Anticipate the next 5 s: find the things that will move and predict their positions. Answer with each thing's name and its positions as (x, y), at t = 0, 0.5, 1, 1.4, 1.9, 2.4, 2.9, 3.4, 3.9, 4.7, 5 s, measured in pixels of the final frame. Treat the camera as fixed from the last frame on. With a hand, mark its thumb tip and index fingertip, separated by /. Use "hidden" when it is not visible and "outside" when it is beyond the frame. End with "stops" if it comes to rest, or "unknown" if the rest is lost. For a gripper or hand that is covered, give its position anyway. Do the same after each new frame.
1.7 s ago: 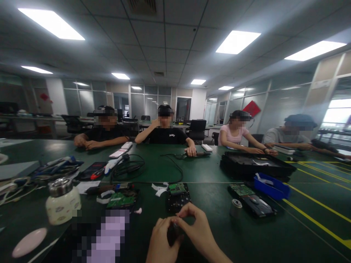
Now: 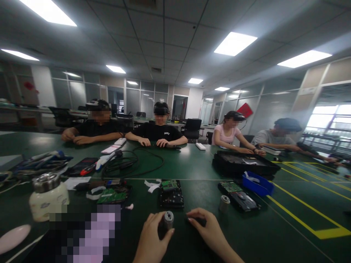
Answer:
right hand: (189, 218)/(187, 216) (168, 213)/(169, 213) (171, 213)/(168, 210) (192, 220)/(189, 218) (187, 218)/(185, 213) (169, 213)/(170, 210) (174, 208)/(175, 204) (191, 228)/(189, 220) (170, 212)/(170, 210) (172, 210)/(171, 202) (176, 209)/(176, 203)

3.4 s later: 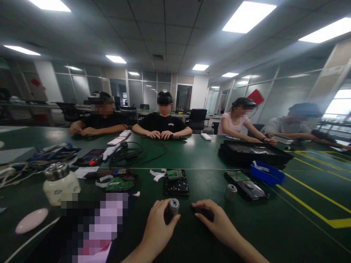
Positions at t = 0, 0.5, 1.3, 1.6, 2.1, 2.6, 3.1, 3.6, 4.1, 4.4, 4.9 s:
left hand: (176, 214)/(175, 202) (176, 215)/(176, 202) (176, 215)/(176, 203) (176, 215)/(176, 203) (177, 214)/(174, 202) (176, 215)/(176, 202) (176, 216)/(176, 202) (174, 217)/(176, 201) (177, 211)/(179, 199) (178, 203)/(181, 198) (152, 199)/(158, 201)
right hand: (197, 215)/(195, 208) (176, 200)/(176, 198) (178, 198)/(177, 191) (181, 197)/(181, 192) (200, 218)/(197, 214) (174, 201)/(174, 201) (176, 201)/(175, 201) (185, 205)/(184, 194) (177, 221)/(173, 200) (176, 220)/(173, 202) (176, 218)/(174, 201)

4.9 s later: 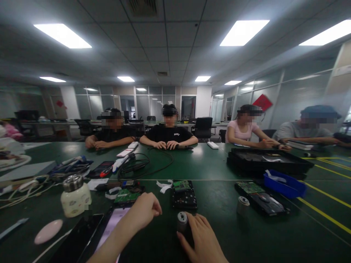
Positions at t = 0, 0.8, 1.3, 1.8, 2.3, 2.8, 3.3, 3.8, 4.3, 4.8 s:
left hand: (157, 211)/(163, 213) (154, 219)/(159, 218) (178, 211)/(185, 207) (183, 215)/(186, 204) (183, 212)/(186, 206) (183, 216)/(186, 202) (184, 215)/(185, 201) (154, 217)/(162, 203) (154, 225)/(163, 202) (181, 214)/(188, 205)
right hand: (182, 233)/(181, 215) (182, 233)/(181, 216) (181, 233)/(180, 216) (182, 233)/(180, 216) (182, 234)/(180, 218) (182, 234)/(180, 218) (181, 233)/(180, 219) (181, 230)/(181, 219) stops

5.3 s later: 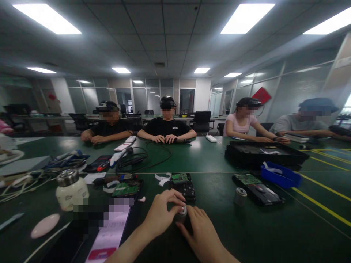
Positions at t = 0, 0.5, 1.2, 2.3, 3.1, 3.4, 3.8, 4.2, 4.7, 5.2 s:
left hand: (181, 207)/(185, 199) (186, 211)/(186, 186) (183, 207)/(184, 193) (151, 216)/(162, 207) (179, 206)/(184, 206) (180, 208)/(187, 199) (188, 216)/(189, 197) (184, 210)/(188, 198) (184, 207)/(187, 199) (161, 206)/(166, 198)

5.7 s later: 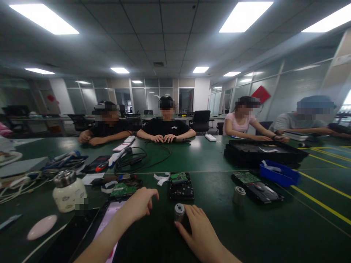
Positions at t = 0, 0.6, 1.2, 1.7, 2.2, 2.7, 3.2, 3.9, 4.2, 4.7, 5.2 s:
left hand: (145, 213)/(158, 203) (175, 204)/(186, 201) (177, 206)/(187, 207) (175, 205)/(188, 203) (179, 210)/(186, 190) (180, 209)/(182, 187) (181, 207)/(182, 191) (146, 218)/(159, 205) (150, 219)/(158, 205) (176, 206)/(184, 209) (180, 208)/(186, 200)

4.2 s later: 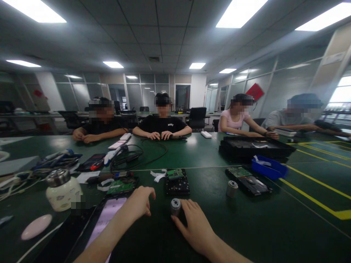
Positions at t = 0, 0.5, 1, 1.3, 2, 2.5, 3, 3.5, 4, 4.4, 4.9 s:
left hand: (147, 214)/(155, 200) (172, 200)/(180, 203) (176, 203)/(182, 194) (176, 200)/(178, 192) (174, 196)/(175, 190) (150, 225)/(157, 216) (152, 224)/(156, 213) (169, 197)/(177, 202) (176, 198)/(177, 192) (174, 200)/(176, 181) (174, 198)/(174, 179)

